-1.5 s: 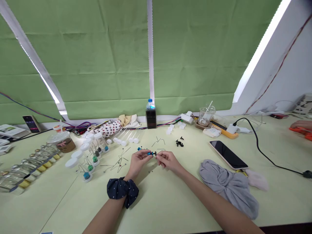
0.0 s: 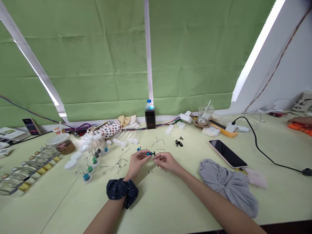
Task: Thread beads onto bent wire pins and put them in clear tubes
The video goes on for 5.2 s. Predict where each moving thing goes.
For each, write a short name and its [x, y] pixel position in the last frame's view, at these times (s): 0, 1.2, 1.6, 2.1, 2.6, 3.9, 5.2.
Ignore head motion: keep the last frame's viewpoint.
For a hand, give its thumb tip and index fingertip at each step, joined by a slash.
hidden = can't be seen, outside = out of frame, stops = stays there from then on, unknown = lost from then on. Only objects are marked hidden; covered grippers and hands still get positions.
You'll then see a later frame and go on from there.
right hand: [155, 161]/[153, 161] [156, 159]/[153, 154] [155, 161]/[153, 160] [156, 159]/[153, 155] [156, 159]/[152, 153] [155, 161]/[153, 161] [156, 160]/[153, 159]

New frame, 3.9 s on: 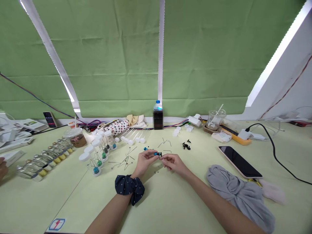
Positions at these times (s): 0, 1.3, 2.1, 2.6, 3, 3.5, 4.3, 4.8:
left hand: [158, 157]/[157, 152] [158, 156]/[157, 152] [159, 157]/[158, 153] [160, 158]/[159, 153] [160, 159]/[160, 154] [162, 160]/[162, 157] [161, 160]/[162, 159] [164, 161]/[165, 157]
right hand: [162, 161]/[160, 160] [163, 160]/[160, 159] [163, 160]/[159, 153] [163, 158]/[160, 155] [163, 157]/[161, 157] [162, 158]/[161, 160] [162, 160]/[161, 150] [170, 152]/[165, 150]

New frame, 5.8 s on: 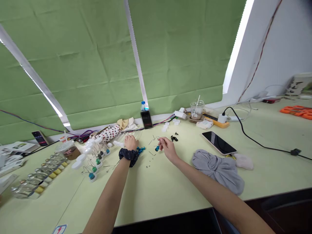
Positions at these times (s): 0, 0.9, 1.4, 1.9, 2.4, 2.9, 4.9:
blue and black bead on bent wire pin: [157, 148] [161, 142] [151, 151] [149, 152] [147, 151] [139, 153] [134, 153]
clear tube with white base: hidden [147, 153] [147, 153] [148, 153] [145, 152] [144, 151] [135, 151]
left hand: [138, 139]/[134, 138] [145, 160]/[144, 157] [144, 161]/[144, 158] [144, 161]/[143, 158] [141, 158]/[142, 153] [137, 156]/[138, 149] [134, 155]/[133, 150]
right hand: [162, 139]/[158, 141] [171, 132]/[169, 135] [161, 140]/[158, 143] [159, 141]/[157, 145] [159, 141]/[156, 142] [155, 149]/[154, 146] [155, 155]/[157, 156]

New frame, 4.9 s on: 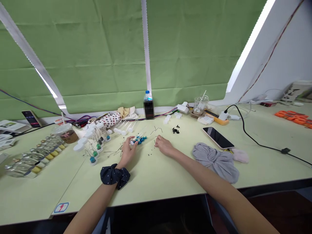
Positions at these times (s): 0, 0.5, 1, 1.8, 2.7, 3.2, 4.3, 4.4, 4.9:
blue and black bead on bent wire pin: [136, 141] [139, 144] [138, 143] [135, 141] [135, 142] [137, 142] [141, 145] stops
clear tube with white base: [137, 139] [142, 142] [139, 139] [135, 136] [134, 137] [139, 137] [148, 141] stops
bent wire pin: [155, 142] [162, 136] [157, 140] hidden hidden hidden hidden hidden hidden
white tube cap: [166, 122] [166, 122] [166, 122] [166, 122] [166, 120] [166, 125] [158, 137] stops
left hand: [137, 142]/[135, 137] [141, 145]/[141, 140] unknown
right hand: [156, 145]/[158, 146] [163, 133]/[165, 137] [160, 139]/[161, 141] [167, 137]/[163, 134] [166, 126]/[165, 123] [163, 128]/[163, 125] [158, 141]/[155, 135] stops

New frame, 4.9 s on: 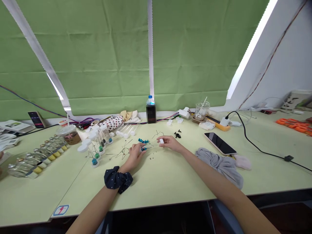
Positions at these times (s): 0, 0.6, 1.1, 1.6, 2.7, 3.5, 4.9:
blue and black bead on bent wire pin: [144, 148] [143, 150] [143, 150] [147, 153] [98, 168] [98, 164] [98, 164]
clear tube with white base: [151, 146] [151, 147] [150, 147] [151, 148] [92, 162] [93, 157] [93, 157]
white tube cap: [161, 141] [161, 142] [160, 143] [157, 139] [85, 155] [87, 149] [87, 149]
left hand: [145, 150]/[147, 146] [145, 152]/[146, 147] [145, 152]/[146, 147] [149, 154]/[150, 148] [101, 169]/[91, 173] [117, 165]/[114, 167] [133, 136]/[134, 134]
right hand: [160, 146]/[157, 140] [160, 147]/[156, 141] [159, 148]/[155, 141] [156, 146]/[153, 134] [161, 141]/[159, 144] stops

